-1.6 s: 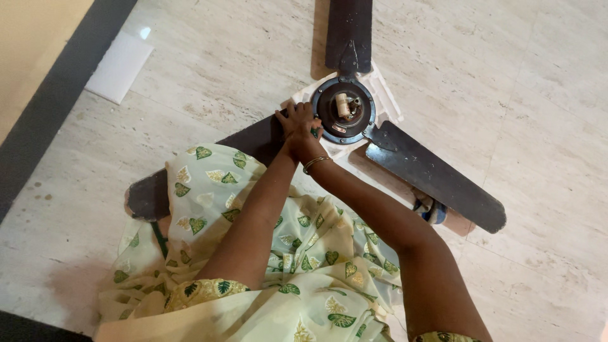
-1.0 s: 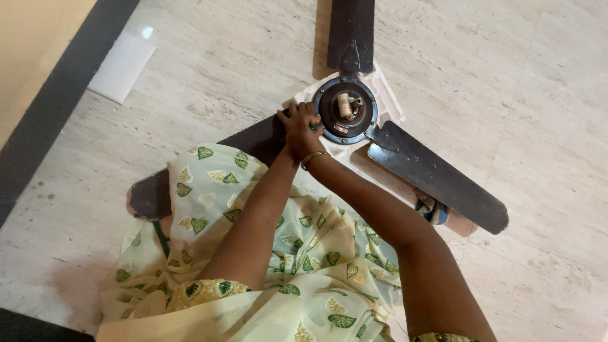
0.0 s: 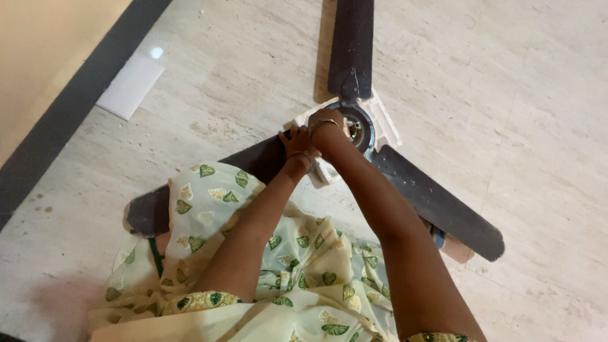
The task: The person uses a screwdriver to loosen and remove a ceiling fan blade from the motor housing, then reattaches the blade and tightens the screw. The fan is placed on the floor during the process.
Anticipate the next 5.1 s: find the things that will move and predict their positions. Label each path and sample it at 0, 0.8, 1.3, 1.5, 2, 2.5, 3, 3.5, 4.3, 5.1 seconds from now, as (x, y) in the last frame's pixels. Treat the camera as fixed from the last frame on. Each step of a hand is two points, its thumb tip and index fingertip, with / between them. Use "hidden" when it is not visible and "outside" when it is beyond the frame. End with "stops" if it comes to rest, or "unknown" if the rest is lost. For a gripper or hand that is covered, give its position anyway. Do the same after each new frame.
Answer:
green-handled screwdriver with yellow shaft: hidden (342, 180) (358, 200) (360, 199) (348, 179) (342, 152) (344, 152) (344, 145) hidden hidden
left hand: (319, 154)/(311, 131) (297, 180)/(292, 152) (290, 185)/(292, 164) (294, 192)/(293, 171) (299, 187)/(298, 164) (290, 169)/(285, 144) stops
right hand: (317, 134)/(320, 128) (337, 183)/(343, 181) (352, 209)/(358, 203) (355, 208)/(360, 202) (346, 185)/(350, 178) (344, 155)/(343, 152) (346, 155)/(345, 153) (346, 148)/(345, 146) (332, 131)/(334, 129) (328, 133)/(330, 131)

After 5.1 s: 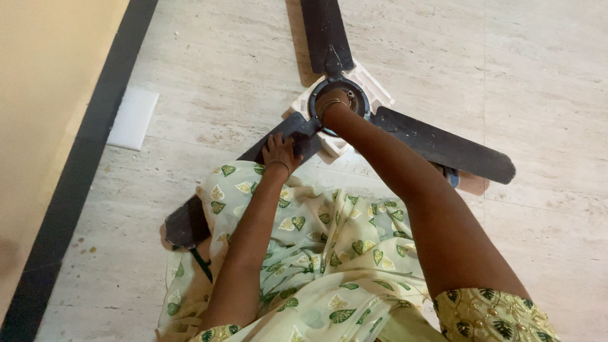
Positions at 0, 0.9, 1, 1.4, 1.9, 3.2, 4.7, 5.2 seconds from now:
right hand: (325, 113)/(327, 110) (324, 121)/(324, 114) (325, 120)/(324, 114) (319, 114)/(324, 107) (323, 117)/(327, 115) (326, 117)/(330, 120) (323, 121)/(325, 118) (315, 141)/(318, 141)

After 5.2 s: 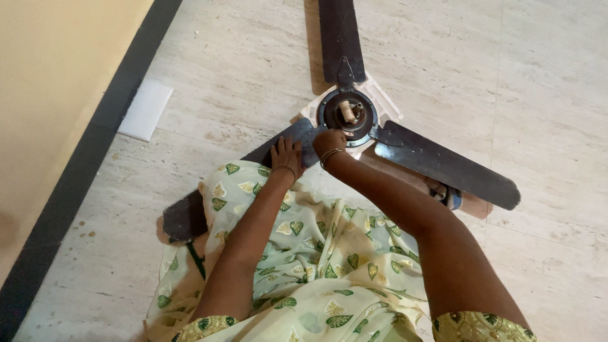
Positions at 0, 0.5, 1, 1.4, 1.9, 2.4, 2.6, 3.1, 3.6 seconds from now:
green-handled screwdriver with yellow shaft: hidden hidden hidden (341, 126) (334, 117) (334, 112) (336, 112) hidden hidden
left hand: (304, 167)/(298, 138) (296, 160)/(299, 137) (296, 166)/(301, 137) (289, 156)/(293, 131) (306, 161)/(291, 132) (305, 155)/(292, 135) (304, 156)/(292, 135) stops
right hand: (325, 145)/(327, 145) (339, 126)/(342, 117) (327, 127)/(325, 112) (341, 131)/(353, 121) (342, 115)/(340, 113) (342, 112)/(340, 108) (343, 102)/(350, 102) (333, 109)/(337, 109) (317, 116)/(319, 116)

